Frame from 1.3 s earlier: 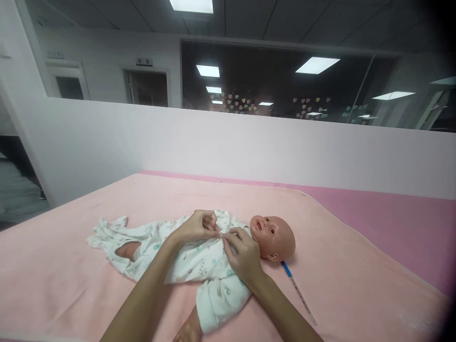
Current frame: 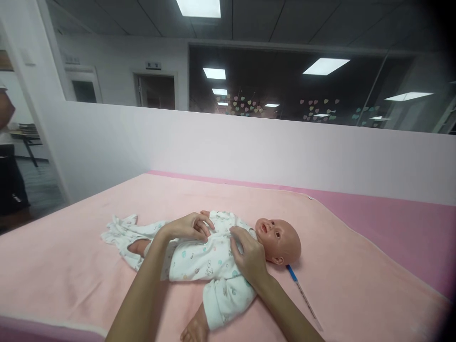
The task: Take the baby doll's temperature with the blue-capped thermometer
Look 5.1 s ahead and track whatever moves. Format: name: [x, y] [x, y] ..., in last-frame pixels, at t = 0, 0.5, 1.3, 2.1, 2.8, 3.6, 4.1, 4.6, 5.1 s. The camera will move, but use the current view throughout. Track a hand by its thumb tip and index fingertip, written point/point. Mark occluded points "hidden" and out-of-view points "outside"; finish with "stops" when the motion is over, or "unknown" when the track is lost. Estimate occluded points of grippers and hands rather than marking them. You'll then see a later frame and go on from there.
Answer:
white patterned baby onesie: [202, 256] [200, 258] [198, 260] [201, 254] [213, 250] stops
left hand: [209, 243]/[215, 232] [205, 239]/[211, 231] [207, 237]/[209, 229] [217, 210]/[217, 209] [239, 230]/[241, 227] [240, 208]/[230, 215] [234, 215]/[226, 225] [233, 215]/[230, 217] [233, 216]/[227, 218]
right hand: [236, 239]/[229, 231] [208, 243]/[207, 241] [210, 240]/[207, 240] [225, 248]/[222, 247] [318, 302]/[313, 312] [245, 216]/[243, 217] [244, 222]/[244, 224] [260, 225]/[253, 226] [278, 211]/[268, 222]

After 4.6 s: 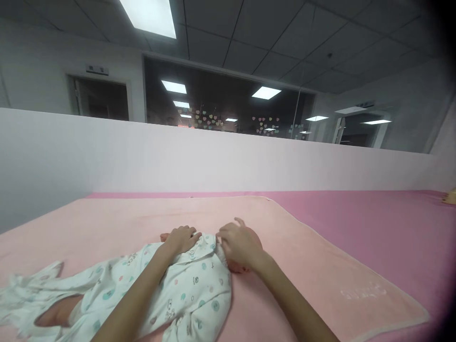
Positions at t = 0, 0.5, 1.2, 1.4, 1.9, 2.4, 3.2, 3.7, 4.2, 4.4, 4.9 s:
right hand: [227, 239]/[221, 241] [243, 221]/[235, 234] [242, 224]/[235, 231] [242, 225]/[236, 228] [243, 225]/[236, 231] [243, 225]/[236, 231] [243, 225]/[238, 228] [215, 242]/[218, 252] unknown

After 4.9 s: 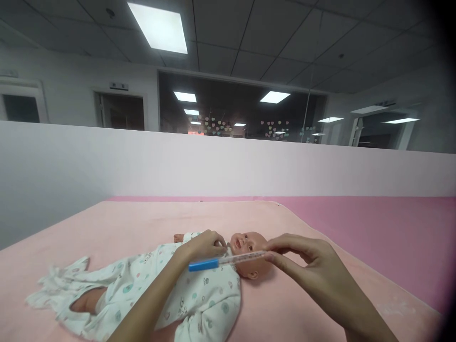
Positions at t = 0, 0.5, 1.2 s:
blue-capped thermometer: [229, 259] [284, 303] [282, 301]
left hand: [223, 248]/[226, 251] [224, 250]/[226, 254] [216, 242]/[220, 245]
right hand: [269, 254]/[263, 251] [306, 304]/[308, 315] [227, 259]/[218, 255]

